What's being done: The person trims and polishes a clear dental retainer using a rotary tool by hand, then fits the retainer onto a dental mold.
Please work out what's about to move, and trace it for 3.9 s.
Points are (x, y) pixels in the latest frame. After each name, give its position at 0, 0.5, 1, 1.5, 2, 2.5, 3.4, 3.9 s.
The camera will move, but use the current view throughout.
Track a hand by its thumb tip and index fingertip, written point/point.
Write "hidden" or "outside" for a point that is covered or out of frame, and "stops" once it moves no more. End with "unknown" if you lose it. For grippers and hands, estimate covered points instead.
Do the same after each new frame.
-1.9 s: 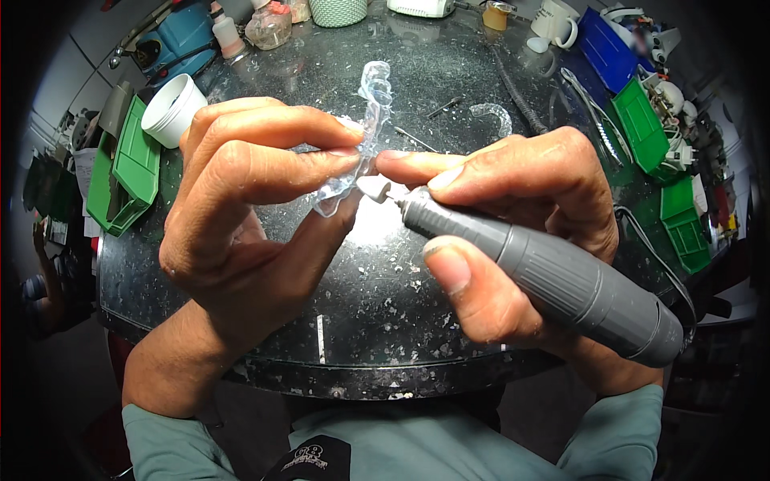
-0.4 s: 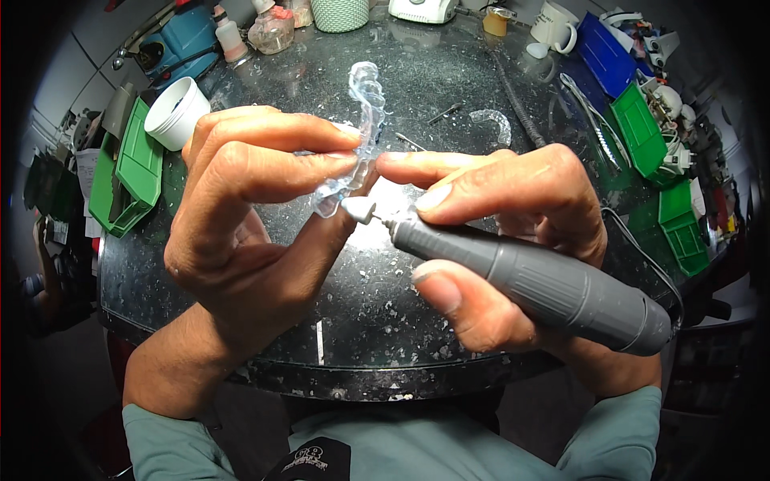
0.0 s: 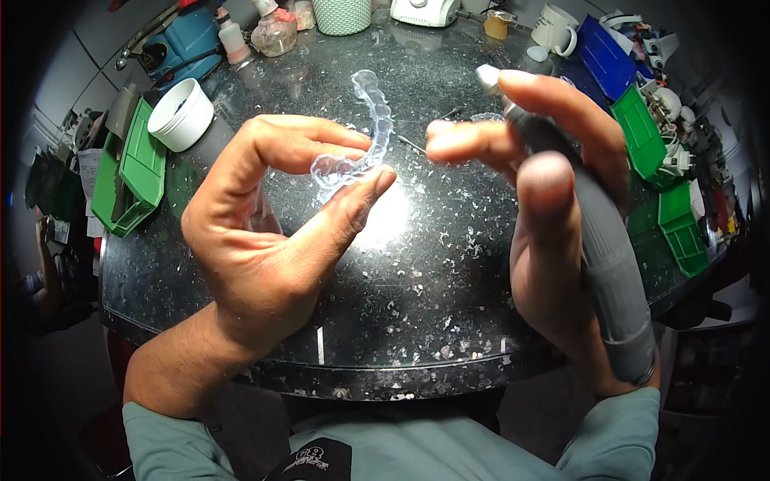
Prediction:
clear dental retainer: (377, 144) (409, 169) (404, 151) (397, 152) (430, 162) (409, 147) (412, 141) (409, 141)
gray rotary tool handpiece: (596, 228) (566, 186) (594, 210) (580, 259) (581, 207) (486, 27) (455, 23) (457, 23)
left hand: (364, 186)/(341, 166) (396, 220)/(391, 143) (375, 208)/(381, 128) (381, 212)/(378, 132) (411, 203)/(422, 146) (393, 194)/(419, 160) (397, 196)/(423, 159) (381, 199)/(410, 159)
right hand: (539, 188)/(507, 72) (452, 170)/(453, 106) (504, 154)/(482, 83) (492, 249)/(533, 146) (464, 166)/(473, 98) (446, 4)/outside (436, 12)/outside (436, 13)/outside

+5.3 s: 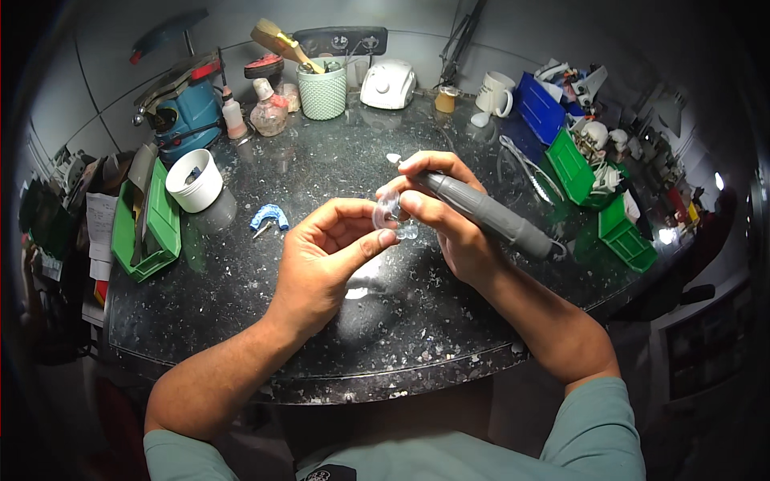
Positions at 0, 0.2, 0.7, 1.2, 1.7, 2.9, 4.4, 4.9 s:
clear dental retainer: (389, 213) (386, 220) (372, 215) (374, 216) (369, 218) (368, 206) (367, 210) (357, 205)
gray rotary tool handpiece: (484, 210) (478, 226) (498, 245) (463, 267) (463, 273) (465, 275) (474, 259) (471, 263)
left hand: (387, 238)/(382, 212) (388, 243)/(387, 221) (365, 235)/(369, 213) (367, 237)/(373, 205) (361, 238)/(360, 210) (359, 244)/(357, 213) (356, 234)/(360, 221) (356, 238)/(352, 215)
right hand: (405, 202)/(405, 168) (397, 220)/(401, 182) (421, 216)/(413, 183) (402, 238)/(409, 209) (397, 246)/(412, 215) (396, 271)/(391, 237) (407, 254)/(401, 223) (406, 261)/(401, 224)

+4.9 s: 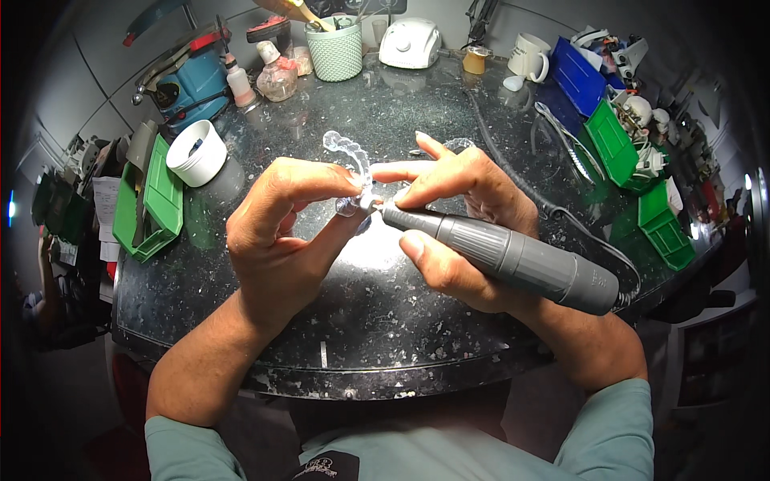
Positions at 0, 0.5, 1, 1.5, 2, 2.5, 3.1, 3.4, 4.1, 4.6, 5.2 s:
gray rotary tool handpiece: (502, 253) (497, 257) (496, 254) (494, 252) (500, 252) (493, 263) (485, 273) (488, 263) (482, 278) (477, 290) (489, 276)
left hand: (361, 213)/(353, 185) (358, 213)/(342, 186) (359, 215)/(338, 189) (357, 212)/(338, 182) (354, 206)/(352, 182) (355, 210)/(335, 180) stops

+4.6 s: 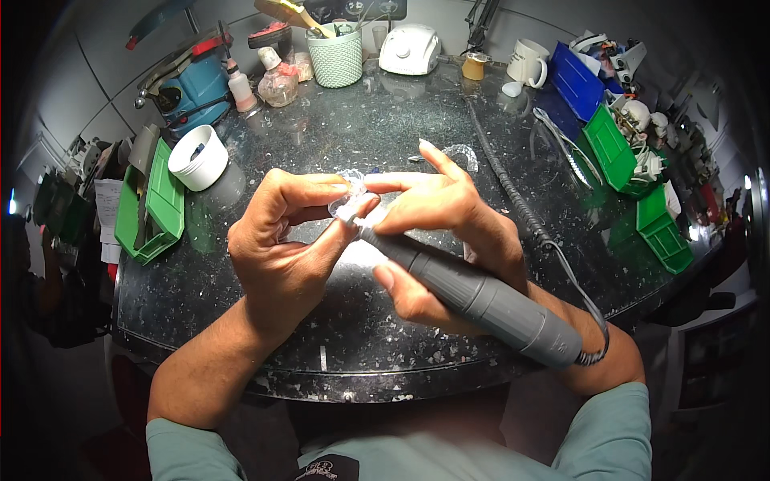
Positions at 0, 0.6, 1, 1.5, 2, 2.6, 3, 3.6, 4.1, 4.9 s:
clear dental retainer: (355, 189) (354, 188) (365, 200) (379, 191) (379, 185) (382, 182) (363, 174) (362, 182) (363, 173) (364, 184)
gray rotary tool handpiece: (473, 295) (484, 280) (493, 248) (494, 248) (497, 248) (510, 243) (528, 194) (523, 198) (526, 198) (492, 254)
left hand: (357, 213)/(338, 194) (357, 212)/(338, 191) (359, 218)/(348, 190) (353, 211)/(350, 186) (349, 205)/(349, 178) (356, 206)/(352, 176) (334, 185)/(345, 158) (338, 191)/(352, 169) (333, 200)/(345, 170) (370, 211)/(353, 131)
right hand: (381, 275)/(381, 236) (399, 254)/(400, 206) (399, 218)/(407, 161) (411, 204)/(419, 166) (416, 200)/(419, 167) (421, 193)/(433, 147) (442, 180)/(430, 150) (428, 188)/(423, 166) (431, 188)/(427, 155) (423, 191)/(429, 168)

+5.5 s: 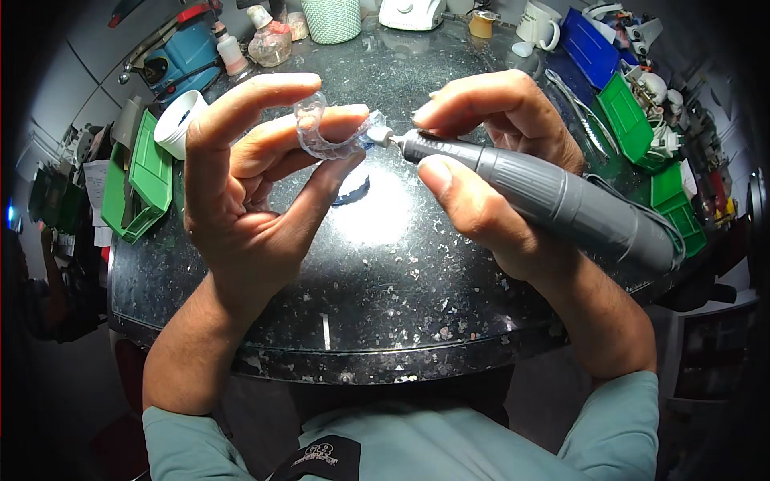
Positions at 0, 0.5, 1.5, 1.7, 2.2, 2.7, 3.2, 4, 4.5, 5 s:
clear dental retainer: (334, 142) (346, 147) (347, 150) (345, 152) (341, 159) (355, 149) (351, 145) (362, 157) stops
gray rotary tool handpiece: (541, 192) (525, 197) (526, 216) (528, 218) (529, 222) (537, 201) (544, 190) (521, 230) (505, 251) (506, 250)
left hand: (349, 158)/(282, 65) (350, 168)/(302, 83) (342, 170)/(298, 125) (338, 169)/(305, 124) (353, 176)/(288, 120) (356, 169)/(319, 108) (359, 167)/(313, 95) (378, 180)/(369, 121) (376, 186)/(361, 121) (376, 188)/(360, 124)
right hand: (437, 176)/(434, 117) (416, 199)/(418, 143) (423, 204)/(415, 150) (425, 210)/(414, 153) (425, 207)/(414, 155) (426, 187)/(426, 138) (439, 178)/(436, 129) (425, 184)/(433, 135) (407, 184)/(423, 148) (408, 188)/(425, 150)

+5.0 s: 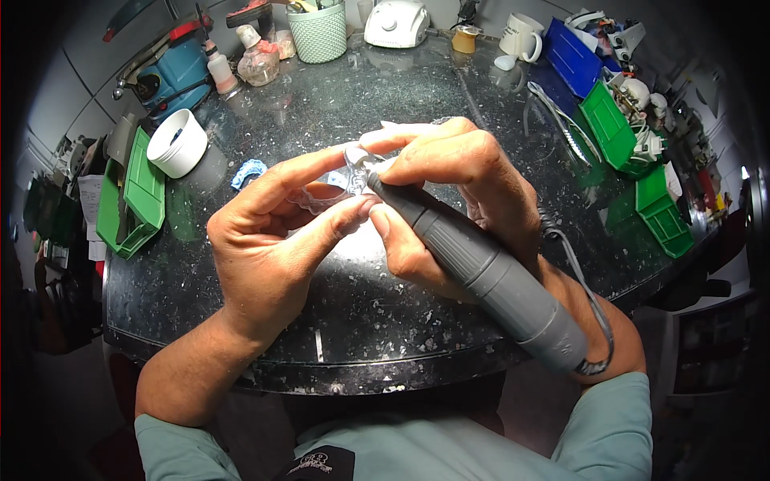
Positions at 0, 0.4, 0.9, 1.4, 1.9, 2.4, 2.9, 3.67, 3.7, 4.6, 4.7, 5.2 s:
clear dental retainer: (344, 179) (340, 178) (342, 178) (346, 181) (345, 183) (352, 186) (350, 184) (352, 177) (355, 177) (351, 203) (349, 198) (335, 199)
gray rotary tool handpiece: (481, 265) (483, 269) (483, 266) (495, 259) (489, 266) (489, 271) (486, 272) (483, 272) (483, 274) (481, 257) (499, 253) (451, 283)
left hand: (359, 209)/(342, 148) (354, 203)/(344, 145) (355, 206)/(343, 148) (357, 208)/(346, 157) (347, 202)/(342, 158) (351, 206)/(350, 170) (351, 203)/(346, 171) (343, 192)/(341, 166) (342, 192)/(341, 166) (373, 235)/(386, 203) (365, 205)/(372, 172) (356, 205)/(355, 177)
right hand: (388, 208)/(400, 175) (392, 208)/(399, 180) (388, 207)/(400, 180) (400, 206)/(410, 163) (399, 215)/(400, 178) (389, 218)/(399, 190) (384, 222)/(399, 187) (381, 226)/(390, 191) (380, 227)/(387, 195) (383, 211)/(368, 178) (388, 202)/(380, 145) (364, 240)/(383, 199)

